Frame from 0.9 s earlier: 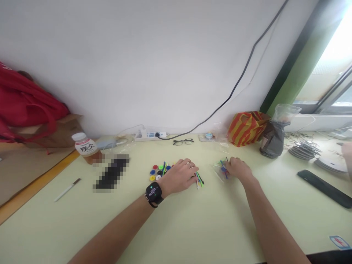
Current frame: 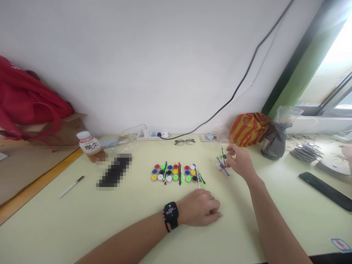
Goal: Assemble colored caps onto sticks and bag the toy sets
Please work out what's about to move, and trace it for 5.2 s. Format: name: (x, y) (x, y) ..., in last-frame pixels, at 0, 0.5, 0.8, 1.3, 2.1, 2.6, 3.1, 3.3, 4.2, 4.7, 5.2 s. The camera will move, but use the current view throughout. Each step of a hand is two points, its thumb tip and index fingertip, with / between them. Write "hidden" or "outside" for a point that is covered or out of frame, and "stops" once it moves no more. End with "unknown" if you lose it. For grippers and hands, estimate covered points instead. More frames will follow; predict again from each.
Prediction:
clear plastic bag: (224, 161) (223, 156) (233, 152) (224, 153) (222, 139) stops
green cap: hidden hidden (208, 164) (208, 164) (217, 165) (225, 158) (215, 154) (213, 156) (204, 160) (198, 168) (197, 167)
green stick: hidden hidden (212, 166) (212, 166) (218, 166) (225, 158) (217, 154) (214, 156) (205, 160) hidden hidden
black stick: (223, 155) (223, 155) (223, 155) (223, 155) (223, 155) (223, 155) (223, 155) (223, 155) (223, 155) (223, 155) (216, 167)
left hand: (220, 219)/(211, 216) (220, 218)/(210, 216) (220, 218)/(210, 215) (220, 217)/(211, 215) (220, 218)/(210, 216) (216, 203)/(213, 198) (209, 193)/(208, 176) (206, 194)/(206, 176) (207, 165)/(208, 162) (203, 173)/(202, 171) (200, 174)/(200, 165)
right hand: (230, 155)/(227, 152) (231, 153)/(229, 153) (250, 149)/(246, 148) (235, 149)/(232, 148) (220, 169)/(214, 168) (223, 158)/(220, 159) (217, 156)/(215, 148) (214, 157)/(213, 151) (206, 162)/(205, 161) (215, 166)/(210, 163) (220, 171)/(219, 172)

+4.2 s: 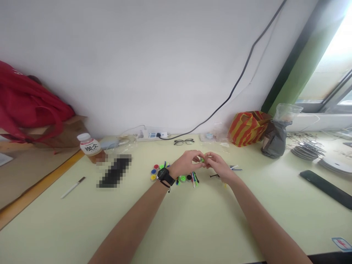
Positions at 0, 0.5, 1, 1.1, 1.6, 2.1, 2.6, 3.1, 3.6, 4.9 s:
green cap: (202, 159) (197, 167) (195, 167) hidden hidden hidden (196, 167) stops
green stick: (203, 160) hidden hidden hidden hidden hidden (209, 168) stops
black cap: hidden hidden (216, 168) (213, 165) (207, 159) (205, 169) (202, 169) (203, 169) stops
black stick: (215, 176) (215, 176) (213, 166) (212, 163) (207, 159) (207, 161) hidden hidden hidden hidden
white cap: hidden hidden hidden hidden hidden hidden (228, 170) (228, 169) (225, 159) (201, 176)
white stick: hidden hidden hidden hidden hidden hidden (226, 170) (226, 168) (224, 158) (211, 165)
left hand: (205, 164)/(206, 161) (201, 172)/(200, 170) (199, 173)/(198, 165) (201, 169)/(201, 161) (208, 164)/(209, 161) (204, 172)/(205, 170) (196, 170)/(198, 169) (205, 171)/(205, 171) (200, 160)/(201, 157) (200, 178)/(203, 176)
right hand: (204, 161)/(204, 160) (213, 165)/(208, 163) (219, 170)/(218, 172) (215, 166)/(215, 168) (208, 160)/(208, 160) (212, 165)/(208, 164) (232, 168)/(227, 167) (230, 167)/(229, 167) (223, 160)/(224, 161) (213, 164)/(209, 162)

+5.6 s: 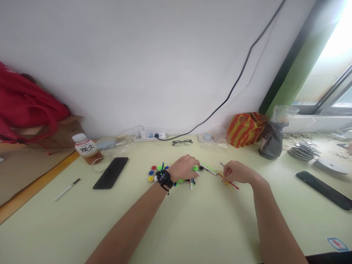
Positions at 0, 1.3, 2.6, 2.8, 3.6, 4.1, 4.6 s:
yellow cap: (225, 180) (208, 176) (203, 173) stops
yellow stick: (225, 180) (213, 161) (213, 174) stops
blue cap: hidden hidden (228, 164) (218, 154) (204, 159) (203, 186) (199, 181)
blue stick: (223, 165) hidden (224, 163) (216, 151) (205, 158) (213, 173) (213, 173)
red cap: (228, 178) (228, 178) (228, 178) (228, 178) hidden hidden (233, 170)
red stick: (231, 183) (231, 183) (231, 183) (231, 183) (231, 183) (231, 183) (232, 171)
left hand: (199, 175)/(200, 168) (209, 179)/(210, 178) (202, 164)/(202, 161) (203, 161)/(204, 156) (203, 164)/(207, 161) (202, 190)/(204, 189) (202, 183)/(204, 170)
right hand: (226, 181)/(227, 180) (214, 164)/(209, 161) (226, 164)/(229, 166) (218, 155)/(217, 158) (206, 162)/(204, 162) (217, 166)/(217, 165) (232, 171)/(231, 171)

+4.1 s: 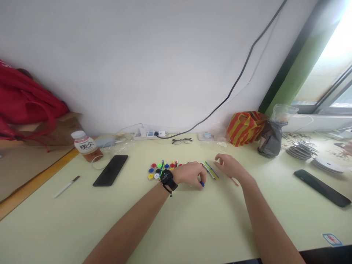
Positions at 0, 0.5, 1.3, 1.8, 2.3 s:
red cap: hidden (232, 168) (213, 153) (206, 157) (204, 160)
red stick: (235, 182) (231, 170) (214, 152) (209, 156) (213, 150)
left hand: (202, 187)/(203, 186) (201, 181)/(203, 169) (203, 163)/(205, 155) (206, 161)/(210, 159) (207, 169)/(208, 168)
right hand: (216, 165)/(216, 163) (231, 170)/(230, 169) (213, 153)/(212, 152) (208, 158)/(209, 155) (215, 158)/(211, 157)

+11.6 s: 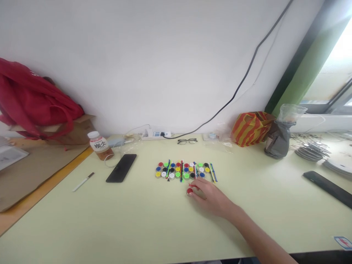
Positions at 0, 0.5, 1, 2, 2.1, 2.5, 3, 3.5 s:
red stick: (193, 187) (198, 179) (187, 187) (186, 189) (185, 191) (186, 192) stops
right hand: (193, 192)/(191, 193) (202, 183)/(196, 186) (195, 187)/(190, 184) (189, 190)/(191, 190) (189, 191)/(191, 189) (189, 190)/(192, 187) (189, 191)/(191, 193) (196, 185)/(194, 183)

